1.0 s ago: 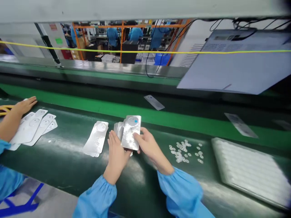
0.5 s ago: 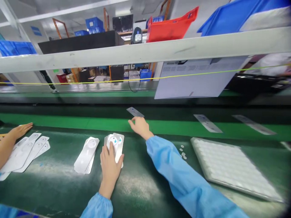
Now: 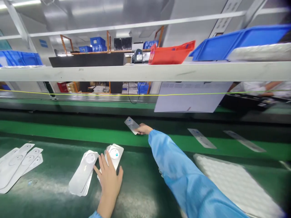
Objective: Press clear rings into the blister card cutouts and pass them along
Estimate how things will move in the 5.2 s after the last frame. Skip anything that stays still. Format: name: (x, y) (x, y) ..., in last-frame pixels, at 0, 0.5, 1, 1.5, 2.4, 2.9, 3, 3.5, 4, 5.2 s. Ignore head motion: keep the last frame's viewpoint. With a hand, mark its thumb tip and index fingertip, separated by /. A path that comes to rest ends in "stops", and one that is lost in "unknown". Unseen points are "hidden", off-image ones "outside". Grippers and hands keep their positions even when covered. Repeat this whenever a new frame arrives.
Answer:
silver phone back panel: (113, 159) (113, 159) (113, 159) (113, 159) (113, 159) (113, 159) (113, 159) (117, 160) (146, 203) (153, 216)
silver phone back panel: (133, 125) (144, 193) (149, 198) (146, 199) (152, 199) hidden hidden hidden hidden hidden
left hand: (116, 164)/(108, 150) (153, 180)/(150, 178) (153, 181)/(151, 188) (151, 180)/(148, 183) (159, 182)/(154, 184) (187, 201)/(181, 179) (171, 189)/(168, 170) (121, 153)/(116, 153) (154, 186)/(153, 188) (157, 192)/(160, 195)
right hand: (131, 125)/(132, 120) (167, 197)/(160, 189) (159, 189)/(146, 178) (153, 179)/(150, 179) unknown

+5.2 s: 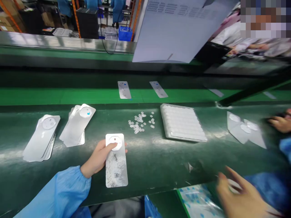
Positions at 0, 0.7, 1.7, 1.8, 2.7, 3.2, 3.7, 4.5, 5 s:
small clear ring: hidden (136, 131) (125, 149) (124, 149) (125, 151) (126, 151) (122, 148) (121, 147) hidden
left hand: (121, 143)/(124, 143) (117, 141)/(114, 129) (125, 153)/(127, 146) (125, 153)/(127, 147) (126, 154)/(129, 147) (126, 154)/(129, 147) (121, 153)/(125, 139) (120, 153)/(107, 126) (121, 146)/(113, 129)
right hand: (202, 162)/(202, 161) (137, 131)/(136, 133) (124, 150)/(125, 155) (124, 150)/(125, 156) (125, 149)/(125, 157) (123, 153)/(124, 157) (123, 149)/(122, 153) (120, 148)/(121, 153) (120, 147)/(124, 149)

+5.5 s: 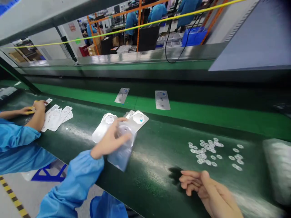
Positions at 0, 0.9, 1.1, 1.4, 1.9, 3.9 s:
silver phone back panel: (123, 145) (110, 126) stops
silver phone back panel: (122, 95) (152, 111) (161, 116) (171, 175) (165, 176) hidden
silver phone back panel: (162, 100) (162, 100) (162, 100) (162, 100) (162, 100) (143, 84)
right hand: (201, 171)/(180, 175) (199, 167)/(180, 169) (188, 163)/(172, 155) (172, 176)/(171, 188) (183, 169)/(169, 158) unknown

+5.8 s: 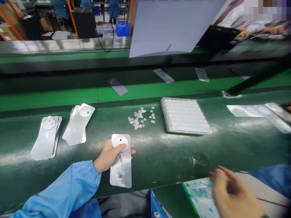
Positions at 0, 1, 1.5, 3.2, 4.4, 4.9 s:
silver phone back panel: (118, 87) (107, 87) (107, 82) (111, 160) hidden hidden
silver phone back panel: (164, 76) (164, 76) (164, 76) (164, 76) (130, 71) (121, 105)
left hand: (130, 145)/(129, 141) (112, 77)/(108, 74) (113, 81)/(111, 80) (114, 138)/(120, 133) (138, 72)/(138, 72) unknown
right hand: (199, 170)/(195, 167) (170, 139)/(166, 135) (146, 144)/(139, 140) unknown

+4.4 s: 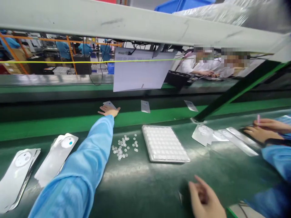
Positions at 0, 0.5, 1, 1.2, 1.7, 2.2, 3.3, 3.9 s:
silver phone back panel: (110, 107) (100, 137) (83, 187) (80, 190) (81, 196) (85, 197) (82, 201) (83, 205)
right hand: (192, 178)/(196, 175) (133, 174)/(130, 168) (95, 193)/(95, 208) (97, 194)/(94, 198) (98, 175)/(92, 176) (105, 177)/(102, 175) (102, 187)/(93, 181) (101, 183)/(100, 183)

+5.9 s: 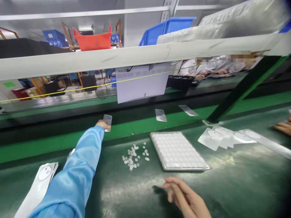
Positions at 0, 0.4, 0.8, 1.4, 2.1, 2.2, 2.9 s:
silver phone back panel: (107, 123) (111, 176) (91, 200) (86, 202) (88, 203) (89, 203) (145, 209)
left hand: (113, 122)/(110, 120) (113, 175)/(115, 171) (108, 188)/(110, 181) (108, 189)/(114, 181) (106, 185)/(114, 178) (107, 186)/(114, 179) (140, 185)/(137, 180)
right hand: (170, 185)/(163, 184) (116, 188)/(117, 211) (107, 210)/outside (115, 193)/(107, 188) (145, 191)/(149, 198) (157, 197)/(162, 206) outside

